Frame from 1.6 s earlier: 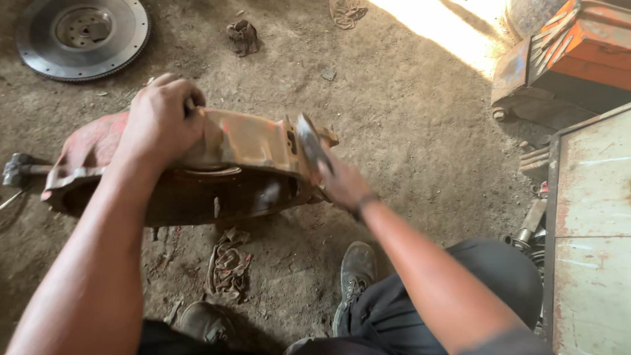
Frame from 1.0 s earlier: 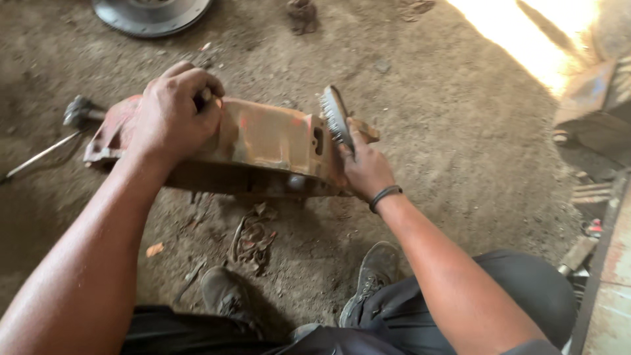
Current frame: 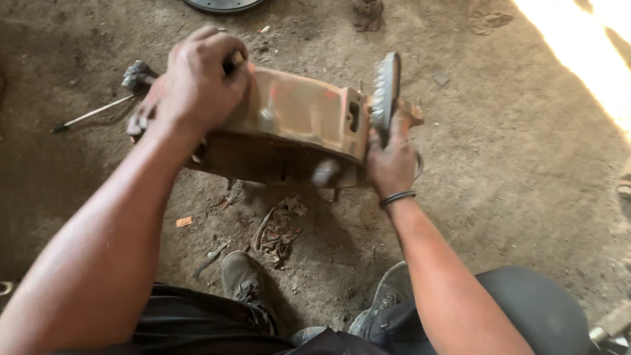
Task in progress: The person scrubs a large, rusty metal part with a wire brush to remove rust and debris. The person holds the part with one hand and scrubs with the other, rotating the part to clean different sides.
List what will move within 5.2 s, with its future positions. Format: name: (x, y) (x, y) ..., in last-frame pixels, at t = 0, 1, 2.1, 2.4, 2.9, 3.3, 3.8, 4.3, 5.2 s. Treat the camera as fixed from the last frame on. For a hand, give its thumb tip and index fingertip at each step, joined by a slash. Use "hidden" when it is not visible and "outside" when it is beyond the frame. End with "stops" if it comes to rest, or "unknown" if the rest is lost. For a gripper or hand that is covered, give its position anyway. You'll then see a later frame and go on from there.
rusty red metal bell housing: (276, 123) (260, 143) (274, 130) (270, 125) (270, 116) (270, 113) stops
black-handled wire brush: (385, 104) (413, 47) (420, 125) (406, 119) (389, 110) (362, 148) (366, 135) (360, 133) (369, 136)
left hand: (249, 67)/(242, 56) (193, 119)/(181, 104) (256, 56)/(256, 38) (256, 51)/(258, 33) (330, 111)/(309, 95) (330, 98)/(316, 89) (327, 90)/(318, 83) (328, 88)/(315, 87) (349, 102)/(321, 85)
right hand: (377, 131)/(397, 115) (390, 69)/(403, 50) (405, 136)/(412, 127) (392, 135)/(404, 120) (375, 133)/(396, 113) (353, 172)/(381, 134) (347, 145)/(374, 121) (335, 150)/(368, 121) (358, 157)/(383, 122)

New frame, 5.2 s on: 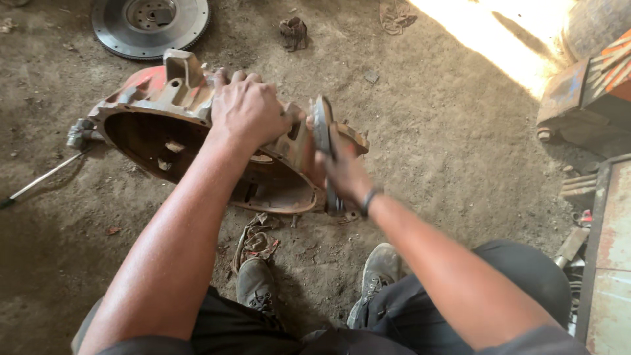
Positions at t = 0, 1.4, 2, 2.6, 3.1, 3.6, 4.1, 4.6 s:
black-handled wire brush: (325, 140) (321, 130) (329, 201) (331, 203) (332, 214) (326, 215) (327, 227) (328, 202)
left hand: (299, 114)/(268, 104) (289, 118)/(263, 116) (292, 120)/(264, 115) (296, 116)/(269, 108) stops
right hand: (321, 162)/(334, 125) (317, 142)/(327, 104) (325, 228)/(336, 190) (326, 224)/(342, 179) (330, 224)/(343, 178) (322, 227)/(338, 187) (323, 233)/(332, 204) (334, 232)/(338, 201)

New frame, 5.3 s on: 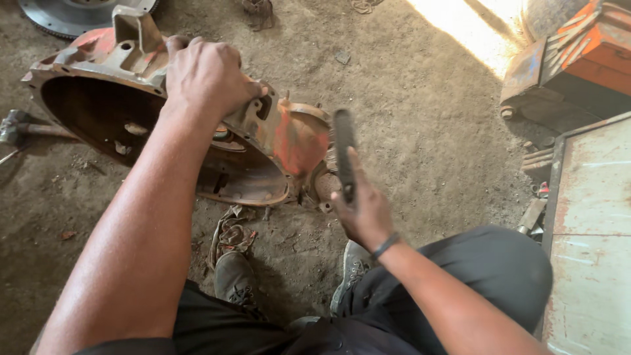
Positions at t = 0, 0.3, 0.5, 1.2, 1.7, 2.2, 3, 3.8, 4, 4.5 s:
black-handled wire brush: (345, 160) (306, 185) (303, 161) (302, 120) (307, 114) (316, 132) (307, 127) (347, 172) (295, 117) (292, 114)
left hand: (264, 90)/(233, 78) (269, 93)/(236, 79) (268, 94)/(237, 79) (269, 91)/(239, 78) (264, 89)/(236, 80) (262, 95)/(238, 87) (258, 98)/(236, 91) (258, 106)/(237, 95) stops
right hand: (332, 196)/(351, 147) (314, 224)/(324, 171) (301, 195)/(317, 142) (298, 164)/(307, 107) (329, 158)/(322, 106) (349, 166)/(328, 114) (344, 167)/(324, 118) (370, 196)/(347, 147) (323, 160)/(307, 102) (318, 156)/(306, 98)

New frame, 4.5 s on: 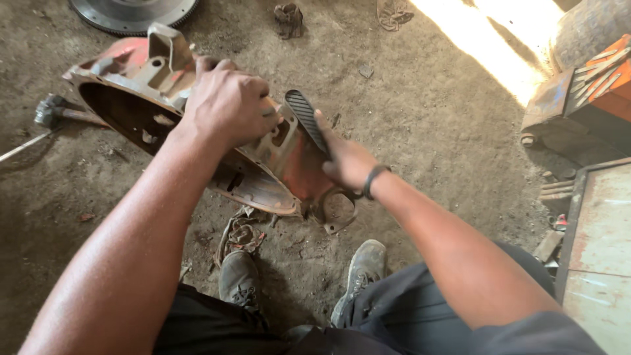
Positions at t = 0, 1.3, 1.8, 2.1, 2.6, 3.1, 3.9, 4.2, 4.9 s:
black-handled wire brush: (311, 126) (344, 146) (344, 146) (292, 116) (311, 130) (311, 123) (326, 149) (319, 157) (310, 145)
left hand: (275, 117)/(259, 106) (270, 131)/(253, 115) (270, 125)/(251, 115) (270, 121)/(252, 109) (268, 123)/(251, 111) (272, 130)/(253, 114) (270, 126)/(252, 114) stops
right hand: (333, 168)/(326, 112) (373, 173)/(343, 125) (381, 175)/(346, 127) (332, 155)/(302, 105) (345, 168)/(325, 117) (327, 162)/(327, 111) (328, 193)/(324, 160) (290, 205)/(319, 177) (278, 202)/(280, 207)

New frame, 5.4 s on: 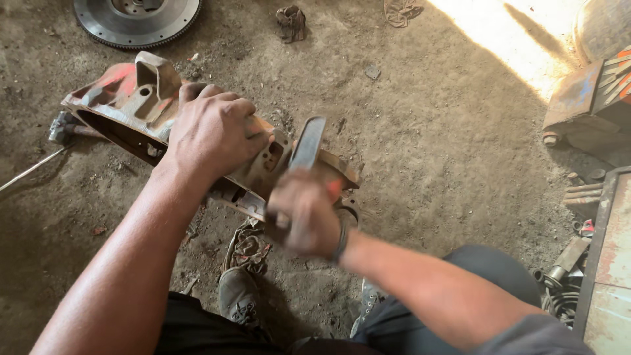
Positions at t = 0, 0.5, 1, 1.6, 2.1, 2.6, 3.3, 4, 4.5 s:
black-handled wire brush: (303, 160) (304, 190) (311, 149) (308, 195) (310, 147) (301, 193) (317, 154) (329, 150) (329, 185)
right hand: (272, 243)/(278, 238) (281, 261)/(279, 254) (299, 205)/(295, 210) (286, 230)/(288, 227) (279, 209)/(285, 205) (297, 208)/(295, 217) (309, 194)/(308, 191) (289, 198)/(299, 197) (302, 224)/(295, 226)

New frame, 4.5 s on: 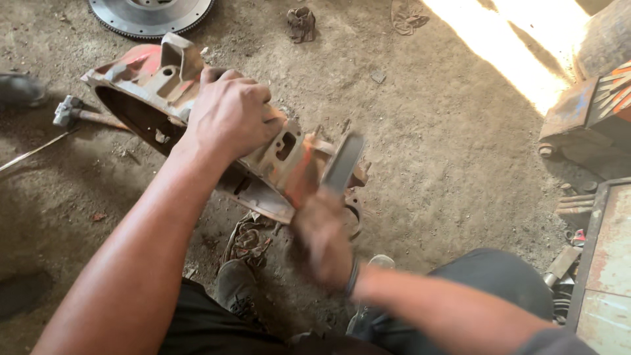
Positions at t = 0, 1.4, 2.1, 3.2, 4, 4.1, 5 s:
black-handled wire brush: (338, 176) (345, 210) (355, 191) (312, 204) (303, 231) (322, 182) (343, 189)
left hand: (278, 119)/(259, 111) (284, 119)/(263, 109) (280, 115)/(261, 108) (277, 112)/(263, 108) (280, 109)/(267, 106) (280, 111)/(266, 108) (301, 141)/(268, 94)
right hand: (309, 213)/(303, 214) (310, 251)/(303, 250) (314, 221)/(309, 223) (288, 273)/(285, 269) (281, 288)/(282, 283) (303, 253)/(306, 255) (351, 266)/(336, 226)

